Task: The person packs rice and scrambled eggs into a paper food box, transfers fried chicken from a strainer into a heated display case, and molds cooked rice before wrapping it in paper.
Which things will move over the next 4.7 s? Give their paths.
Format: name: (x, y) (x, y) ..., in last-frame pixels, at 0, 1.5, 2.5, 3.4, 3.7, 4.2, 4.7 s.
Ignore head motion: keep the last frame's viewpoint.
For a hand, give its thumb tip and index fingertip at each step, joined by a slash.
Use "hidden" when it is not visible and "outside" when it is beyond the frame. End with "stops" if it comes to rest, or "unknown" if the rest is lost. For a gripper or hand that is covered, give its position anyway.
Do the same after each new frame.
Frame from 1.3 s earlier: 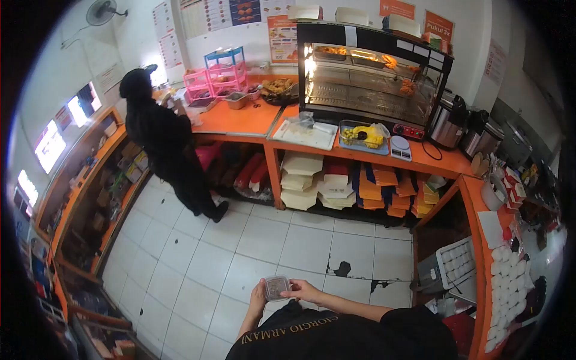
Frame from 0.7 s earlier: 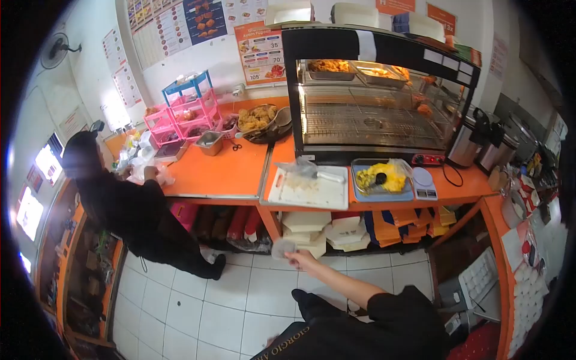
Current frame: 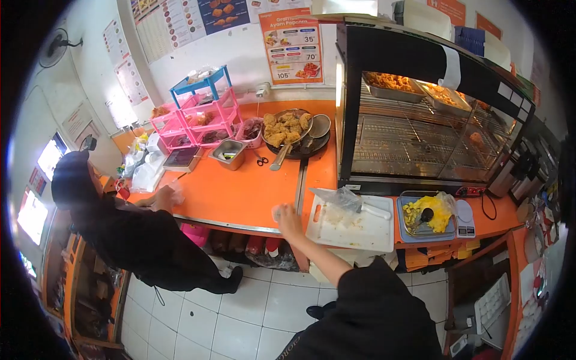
left hand: (274, 316)/(267, 316) outside outside outside outside outside outside
right hand: (280, 213)/(283, 202) outside outside outside stops

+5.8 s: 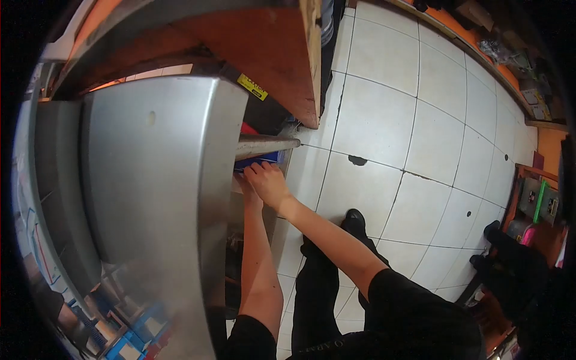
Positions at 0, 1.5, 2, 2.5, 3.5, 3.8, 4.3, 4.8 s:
blue and white paper food box: (256, 163) hidden hidden hidden outside outside outside outside

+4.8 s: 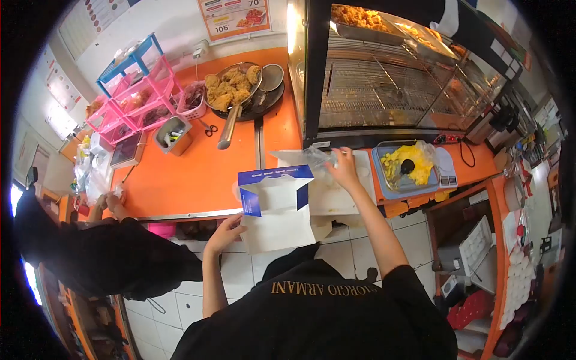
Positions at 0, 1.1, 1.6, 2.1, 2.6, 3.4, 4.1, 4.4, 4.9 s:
blue and white paper food box: (275, 209) (306, 178) stops
rice cooker lid: hidden (524, 123) (524, 123) (524, 123) (524, 123) (529, 121) (529, 97) (527, 95) (530, 105)
paper-wrapped rice portion: hidden hidden hidden hidden hidden hidden (502, 120) (495, 122) (524, 122)
left hand: (246, 229)/(247, 214) (442, 221)/(444, 212) (493, 222)/(497, 212) (510, 201)/(511, 200) (521, 189)/(522, 187) (518, 133)/(523, 132) (537, 93)/(536, 89) (537, 90)/(537, 87) (531, 101)/(533, 96)
right hand: (329, 160)/(333, 152) (453, 244)/(454, 233) (508, 214)/(497, 198) (517, 176)/(512, 169) (515, 180)/(516, 179) (532, 163)/(530, 161) (503, 123)/(500, 122) (498, 128)/(494, 126) (525, 125)/(522, 124)

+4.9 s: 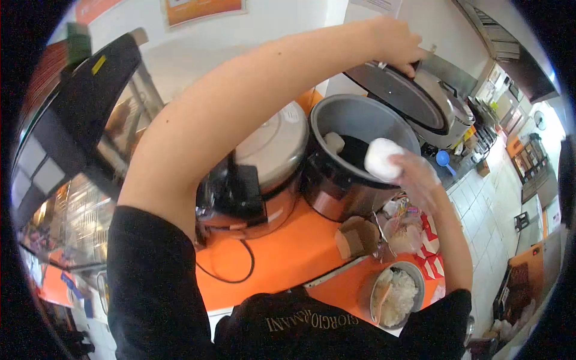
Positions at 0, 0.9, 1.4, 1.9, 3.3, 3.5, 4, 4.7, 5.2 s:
blue and white paper food box: (78, 295) (78, 295) (78, 295) (76, 292) (88, 288) (86, 288) (86, 290) (87, 292) (80, 292)
paper-wrapped rice portion: (383, 159) outside outside (69, 308) hidden hidden hidden (75, 304) (73, 302)
left hand: (406, 76)/(415, 55) (173, 349)/(191, 339) outside (67, 311)/(67, 308) (76, 307)/(76, 302) (74, 306)/(71, 298) (74, 307)/(70, 296) (75, 308)/(72, 298) (82, 313)/(76, 302)
right hand: (384, 171)/(383, 164) outside/(185, 353) outside (72, 314)/(64, 298) (62, 306)/(57, 292) (73, 310)/(66, 296) (78, 309)/(71, 296) (79, 309)/(75, 298) (125, 289)/(128, 287)

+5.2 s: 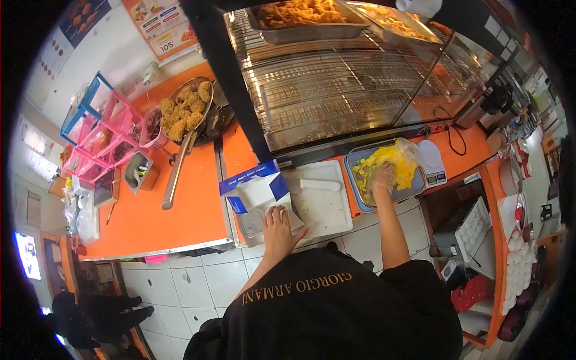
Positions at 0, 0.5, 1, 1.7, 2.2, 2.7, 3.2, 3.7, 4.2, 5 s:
blue and white paper food box: (259, 203) (260, 204) (263, 203) (262, 203) (261, 202) (261, 203) (262, 202) (262, 201) (262, 204) (188, 210)
paper-wrapped rice portion: (276, 216) (280, 215) (282, 214) (279, 216) (276, 217) (271, 218) (272, 217) (271, 219) (152, 224) (152, 224)
small black scoop: (379, 168) (374, 163) (369, 159) (359, 170) (302, 196) (287, 203) (289, 197) (291, 207) (381, 170) (381, 175)
portion of scrambled egg: hidden hidden hidden hidden (302, 201) (291, 214) (292, 210) (289, 200) (293, 211) (293, 211)
left hand: (304, 228)/(286, 213) (305, 226)/(299, 217) (301, 228)/(302, 212) (301, 227)/(300, 213) (301, 229)/(302, 224) (301, 229)/(301, 228) (301, 230)/(301, 226) (301, 230)/(300, 226) (240, 234)/(230, 229) (173, 234)/(175, 236)
right hand: (378, 170)/(386, 165) (387, 158)/(391, 145) (362, 167)/(372, 154) (356, 179)/(365, 165) (297, 205)/(300, 188) (296, 210)/(282, 195) (303, 206)/(289, 191) (310, 214)/(291, 205) (370, 187)/(368, 171) (253, 237)/(246, 220)

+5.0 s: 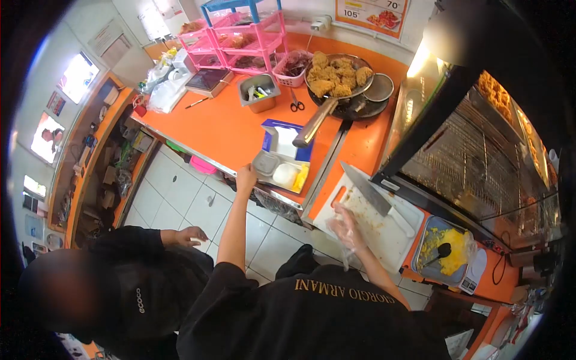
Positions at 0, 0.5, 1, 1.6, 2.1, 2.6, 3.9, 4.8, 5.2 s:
blue and white paper food box: (284, 157) (202, 115) stops
white paper receipt: hidden hidden hidden (542, 183) (284, 176) (219, 125) (211, 92) hidden hidden
left hand: (253, 164)/(252, 166) (266, 180)/(256, 172) (503, 206)/(509, 200) (530, 195)/(536, 182) (278, 188)/(281, 183) (231, 140)/(231, 139) (316, 115)/(322, 120) (325, 133)/(319, 136) (323, 132)/(320, 136)
right hand: (331, 223)/(337, 205) (367, 251)/(375, 241) (393, 261)/(400, 251) (410, 276)/(415, 263) (372, 252)/(373, 240) (265, 203)/(267, 192) (337, 119)/(322, 122) (326, 104)/(324, 110) (328, 105)/(326, 108)

